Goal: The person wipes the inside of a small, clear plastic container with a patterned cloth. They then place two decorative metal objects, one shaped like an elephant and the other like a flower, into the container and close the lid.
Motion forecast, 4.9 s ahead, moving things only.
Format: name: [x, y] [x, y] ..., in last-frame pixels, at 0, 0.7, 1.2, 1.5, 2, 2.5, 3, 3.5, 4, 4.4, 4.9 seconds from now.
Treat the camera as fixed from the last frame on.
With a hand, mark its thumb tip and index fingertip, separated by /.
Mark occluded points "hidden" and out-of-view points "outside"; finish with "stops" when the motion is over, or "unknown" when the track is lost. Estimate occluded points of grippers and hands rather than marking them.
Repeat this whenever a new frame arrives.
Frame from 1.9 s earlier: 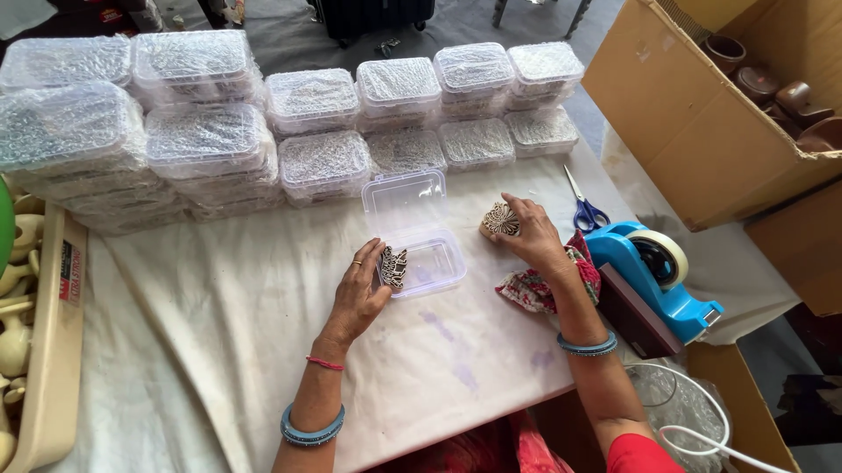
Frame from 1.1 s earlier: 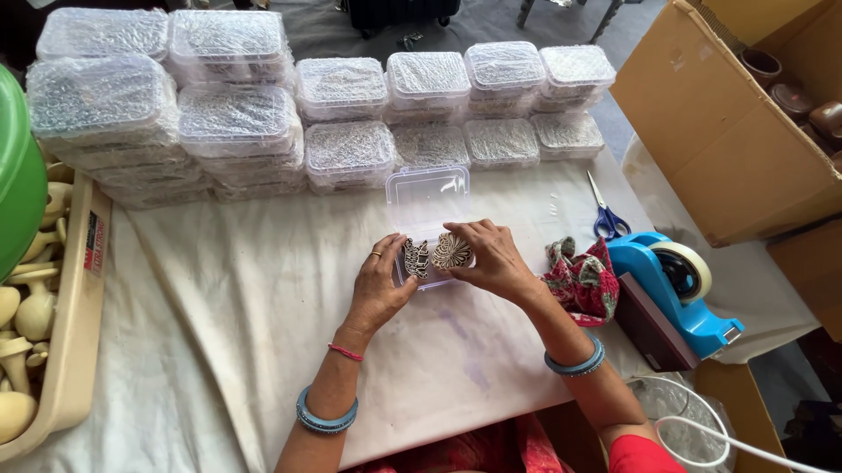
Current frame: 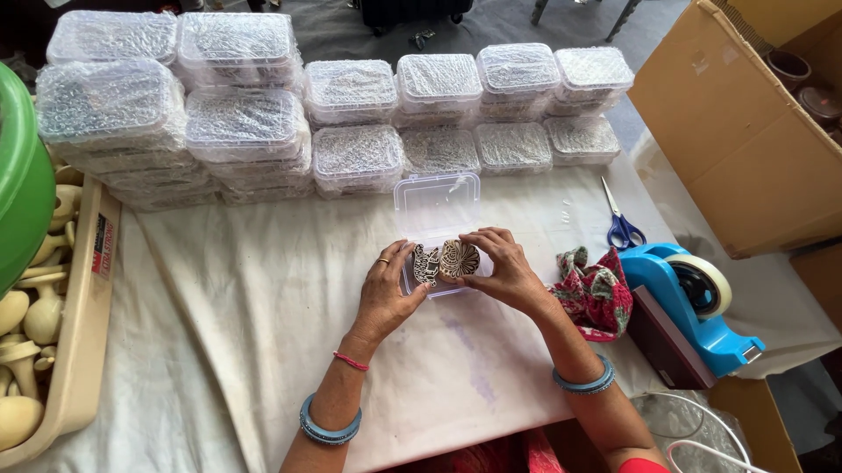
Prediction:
left hand: [428, 287]/[411, 244] [428, 287]/[413, 244] [433, 287]/[411, 245] [434, 284]/[412, 246] [420, 284]/[416, 252] [412, 280]/[416, 248] [441, 301]/[404, 233] stops
right hand: [459, 285]/[460, 238] [461, 284]/[462, 238] [476, 255]/[481, 231] [454, 284]/[459, 245] [463, 282]/[461, 245] [463, 282]/[461, 245] [482, 247]/[489, 219] [490, 258]/[486, 223] [471, 280]/[466, 240] [464, 279]/[467, 240] [463, 277]/[466, 241]

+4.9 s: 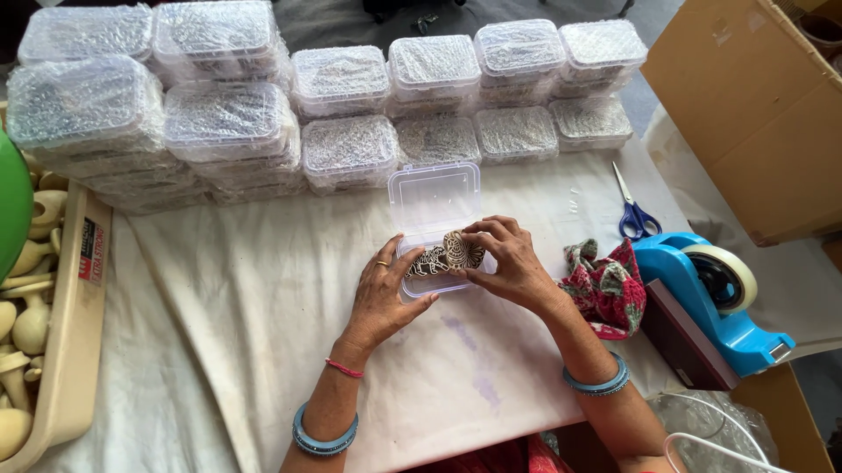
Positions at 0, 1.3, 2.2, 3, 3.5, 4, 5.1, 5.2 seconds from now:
small clear plastic container with hinged lid: [442, 263] [444, 259] [447, 255] [440, 248] [438, 249] [433, 246] stops
elephant-shaped decorative block: [426, 261] [427, 256] [427, 256] [425, 246] [422, 247] [415, 245] [419, 252] [419, 252]
flower-shaped decorative block: [462, 251] [464, 248] [464, 248] [458, 236] [455, 236] [450, 237] [457, 238] [458, 239]
left hand: [435, 300]/[421, 248] [433, 300]/[395, 221] [419, 276]/[412, 240] [430, 289]/[407, 242] [429, 291]/[408, 244] [428, 285]/[393, 224] [407, 267]/[382, 215] [406, 266]/[383, 216]
right hand: [460, 276]/[462, 238] [488, 215]/[492, 183] [486, 227]/[484, 238] [470, 242]/[479, 210] [468, 242]/[475, 211] [466, 245]/[468, 212] [475, 250]/[475, 202] [475, 252]/[471, 208]

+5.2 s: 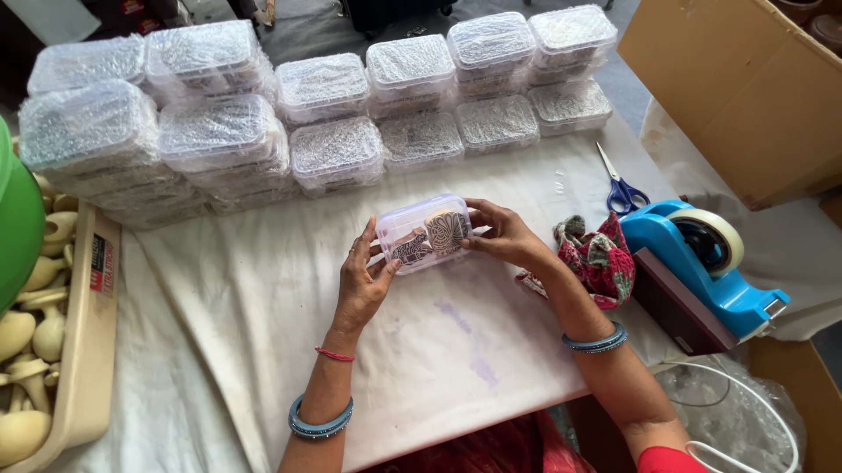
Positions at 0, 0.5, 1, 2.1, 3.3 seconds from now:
small clear plastic container with hinged lid: [424, 234] [423, 228] [425, 212] [425, 210] [432, 218]
elephant-shaped decorative block: [410, 247] [410, 245] [413, 226] [412, 226] [420, 229]
flower-shaped decorative block: [446, 231] [445, 228] [447, 213] [445, 208] [453, 218]
left hand: [398, 261]/[373, 214] [395, 253]/[374, 209] [397, 232]/[380, 190] [395, 234]/[375, 192] [394, 235]/[384, 214]
right hand: [463, 243]/[457, 201] [462, 241]/[459, 198] [463, 228]/[464, 194] [459, 236]/[463, 192] [465, 243]/[468, 217]

